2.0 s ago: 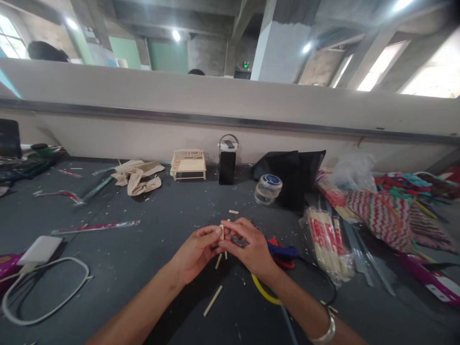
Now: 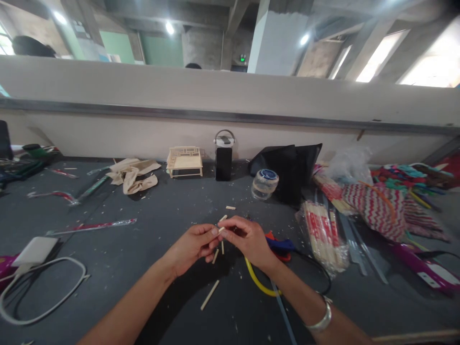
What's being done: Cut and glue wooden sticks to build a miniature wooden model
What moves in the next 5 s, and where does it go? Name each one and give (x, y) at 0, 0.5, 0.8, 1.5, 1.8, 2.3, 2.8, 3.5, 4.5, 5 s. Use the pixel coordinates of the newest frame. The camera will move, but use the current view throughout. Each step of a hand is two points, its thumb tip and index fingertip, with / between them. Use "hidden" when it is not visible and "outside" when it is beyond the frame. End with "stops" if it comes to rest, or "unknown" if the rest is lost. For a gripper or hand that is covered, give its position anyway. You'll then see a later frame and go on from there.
short wooden stick: (216, 256) (216, 256) (216, 256) (216, 256) (216, 256) (209, 257) (219, 230) stops
short wooden stick: (221, 230) (218, 233) (216, 235) (208, 229) (204, 227) (205, 226) hidden hidden hidden hidden
left hand: (222, 228)/(222, 240) (210, 217)/(209, 228) (214, 231)/(214, 234) (203, 233)/(214, 234) (199, 221)/(207, 219) (205, 253)/(210, 256) (221, 228)/(221, 225) (223, 234)/(224, 237) (218, 231)/(223, 236) (215, 240)/(219, 245)
right hand: (222, 231)/(217, 228) (230, 220)/(228, 221) (242, 216)/(235, 201) (225, 241)/(219, 241) (224, 242)/(224, 245) (222, 242)/(221, 244) (226, 225)/(223, 221) (224, 230)/(221, 238) stops

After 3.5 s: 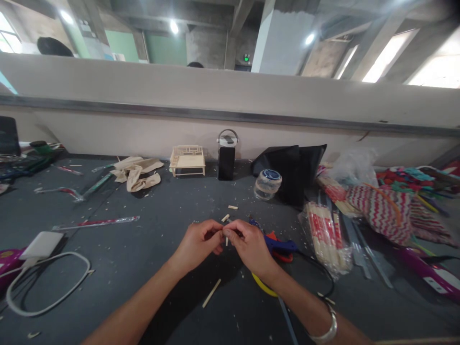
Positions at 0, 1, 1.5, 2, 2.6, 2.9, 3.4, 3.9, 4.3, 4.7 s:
short wooden stick: (221, 231) (219, 231) (221, 232) (221, 236) (224, 231) (223, 238) (223, 247) (231, 228) (226, 228) (225, 229)
short wooden stick: (227, 241) (225, 241) (227, 240) (228, 244) (230, 239) (230, 244) (229, 250) (234, 233) (231, 234) (230, 237)
left hand: (226, 233)/(227, 236) (221, 229)/(225, 234) (217, 239)/(221, 244) (220, 243)/(220, 251) (225, 238)/(223, 245) (219, 245)/(219, 253) (214, 228)/(217, 234) (227, 270)/(227, 270) (225, 231)/(232, 236) (228, 233)/(233, 243)
right hand: (226, 229)/(223, 236) (225, 228)/(223, 233) (227, 229)/(225, 234) (227, 232)/(226, 238) (230, 228)/(228, 235) (227, 232)/(227, 240) (223, 238)/(223, 247) (236, 224)/(229, 226) (231, 225)/(227, 227) (229, 226)/(224, 229)

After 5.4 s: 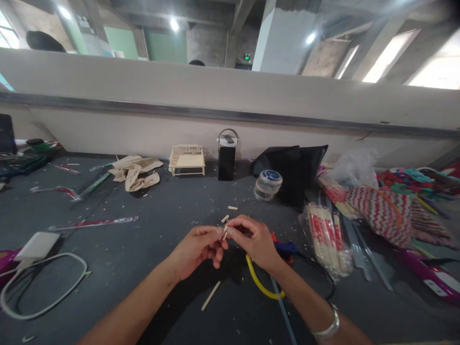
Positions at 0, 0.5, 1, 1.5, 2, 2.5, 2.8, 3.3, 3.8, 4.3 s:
longer wooden stick: (211, 296) (211, 296) (211, 296) (211, 296) (212, 247) (218, 225) (219, 228) (223, 224) (220, 237) (221, 240)
short wooden stick: (224, 235) (223, 237) (223, 229) (196, 207) (198, 208) (214, 219) (215, 221) (192, 205) hidden hidden
left hand: (225, 231)/(229, 244) (227, 238)/(230, 244) (225, 232)/(227, 237) (202, 211)/(202, 211) (203, 212)/(202, 211) (218, 222)/(219, 222) (220, 224)/(220, 224) (199, 207)/(199, 210) (220, 233)/(222, 238) (221, 241)/(222, 246)
right hand: (228, 230)/(226, 230) (225, 232)/(222, 233) (229, 229)/(222, 226) (228, 230)/(235, 243) (220, 250)/(219, 255) (220, 230)/(220, 235) (218, 232)/(221, 238) (225, 230)/(222, 223) (230, 234)/(221, 235) (228, 238)/(223, 235)

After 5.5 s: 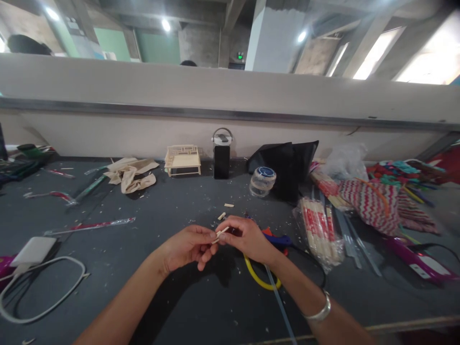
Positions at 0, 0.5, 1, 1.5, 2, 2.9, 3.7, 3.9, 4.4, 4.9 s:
scissors with yellow and red handles: (251, 261) (251, 261) (251, 261) (251, 261) (251, 261) (251, 261) (263, 241) (247, 259) (228, 257) (226, 218)
blue hot glue gun: (277, 241) (277, 241) (277, 241) (277, 241) (265, 241) (279, 210) (281, 216) stops
longer wooden stick: (220, 235) (220, 232) (217, 235) (215, 222) (208, 213) (203, 214) (205, 214) (212, 219) (212, 219) (213, 228)
left hand: (220, 236)/(221, 247) (219, 236)/(220, 241) (219, 237)/(221, 241) (215, 225)/(213, 227) (209, 219)/(211, 216) (207, 219)/(210, 217) (206, 216)/(208, 221) (211, 220)/(211, 227) (210, 220)/(211, 227) (215, 226)/(213, 234)
right hand: (221, 236)/(216, 236) (220, 234)/(215, 234) (221, 232)/(215, 228) (255, 224)/(247, 220) (263, 263)/(257, 249) (300, 212)/(294, 206) (267, 251)/(265, 230) (250, 261)/(246, 240) (232, 260)/(231, 234) (217, 221)/(226, 207)

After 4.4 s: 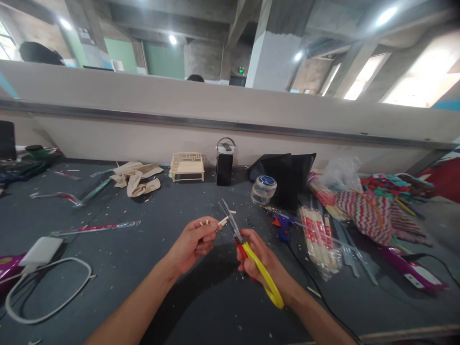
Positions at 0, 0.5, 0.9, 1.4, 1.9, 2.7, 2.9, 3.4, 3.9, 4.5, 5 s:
scissors with yellow and red handles: (248, 252) (241, 221) (254, 221) (252, 222) (246, 225) (251, 227) (251, 228) (244, 230) (241, 233) stops
longer wooden stick: (221, 223) (221, 232) (226, 233) (227, 225) (227, 220) (226, 224) (225, 225) (222, 228) stops
left hand: (218, 225)/(219, 231) (222, 230)/(220, 238) (224, 229)/(222, 239) (225, 231)/(230, 230) unknown
right hand: (241, 263)/(237, 239) (224, 225)/(232, 213) (233, 226)/(240, 215) (237, 222)/(244, 214) (236, 225)/(239, 216) (236, 227)/(240, 217) (235, 228)/(240, 218) (233, 230)/(235, 220) (226, 233)/(230, 223) (219, 242)/(225, 226) (219, 248)/(225, 229)

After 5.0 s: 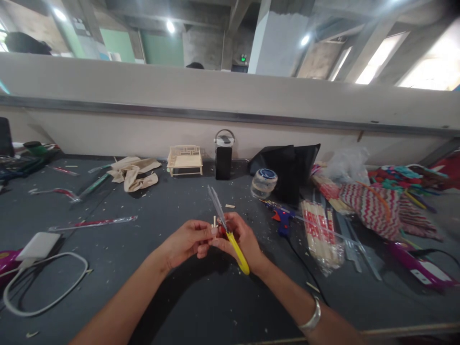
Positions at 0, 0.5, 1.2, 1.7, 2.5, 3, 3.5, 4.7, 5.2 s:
scissors with yellow and red handles: (229, 232) (234, 227) (234, 227) (227, 234) (233, 229) (230, 235) (229, 237) (231, 241) (233, 240)
longer wooden stick: (214, 225) (211, 222) (215, 228) (216, 227) (205, 209) (211, 214) (213, 214) (213, 215) (217, 218)
left hand: (220, 231)/(218, 238) (218, 228)/(218, 233) (218, 234)/(217, 241) (225, 241)/(222, 248) (208, 213)/(209, 215) (209, 219)/(212, 226) (207, 221)/(212, 224) (204, 224)/(211, 227) (210, 234)/(219, 234)
right hand: (212, 244)/(220, 224) (218, 237)/(224, 219) (220, 232)/(227, 215) (222, 234)/(222, 221) (222, 229)/(225, 213) (219, 236)/(220, 221) (218, 239)/(219, 223) (227, 236)/(223, 237) (228, 235)/(224, 235)

